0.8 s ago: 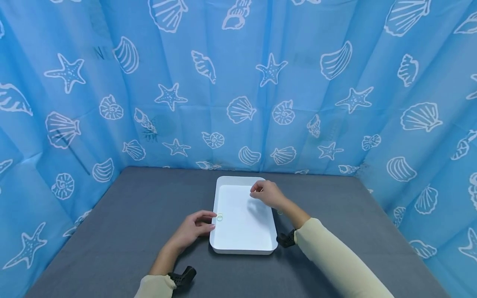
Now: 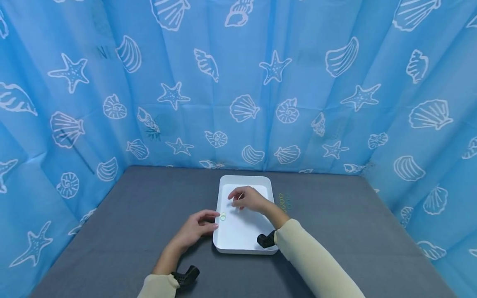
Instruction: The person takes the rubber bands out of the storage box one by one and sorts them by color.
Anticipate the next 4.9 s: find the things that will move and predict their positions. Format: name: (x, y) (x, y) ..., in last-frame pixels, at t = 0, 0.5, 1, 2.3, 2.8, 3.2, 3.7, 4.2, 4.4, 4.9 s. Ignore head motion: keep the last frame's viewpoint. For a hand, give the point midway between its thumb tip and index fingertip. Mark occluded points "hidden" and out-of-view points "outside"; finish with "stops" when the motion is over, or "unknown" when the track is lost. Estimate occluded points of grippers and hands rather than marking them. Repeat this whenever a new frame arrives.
green rubber band: (223, 219) (223, 219) (223, 219) hidden (224, 218) (226, 217) (228, 215) (230, 213) (231, 211) (243, 202)
right hand: (235, 202) (227, 214) (228, 217) (229, 215) (229, 216) (227, 219) (229, 217) (235, 212) (236, 209) (248, 200)

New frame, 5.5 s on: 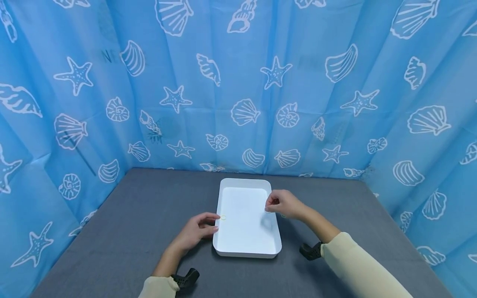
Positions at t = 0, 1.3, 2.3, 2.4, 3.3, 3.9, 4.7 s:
green rubber band: (266, 211) (289, 216) (290, 217) hidden hidden hidden hidden
right hand: (271, 209) (295, 216) (296, 215) (296, 214) (283, 190) (259, 189) (234, 202)

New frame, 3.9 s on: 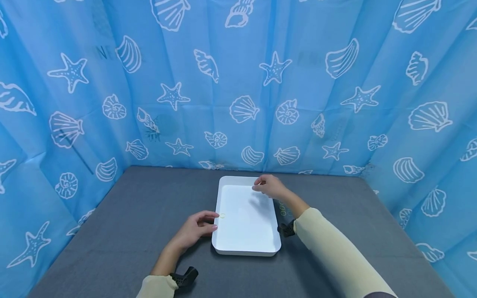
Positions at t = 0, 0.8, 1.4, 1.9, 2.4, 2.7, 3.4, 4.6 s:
yellow rubber band: (222, 216) (222, 216) (222, 216) (223, 217) (224, 217) (227, 215) (237, 207) (278, 210)
right hand: (258, 187) (233, 200) (227, 213) (229, 216) (229, 214) (233, 212) (241, 206) (282, 208)

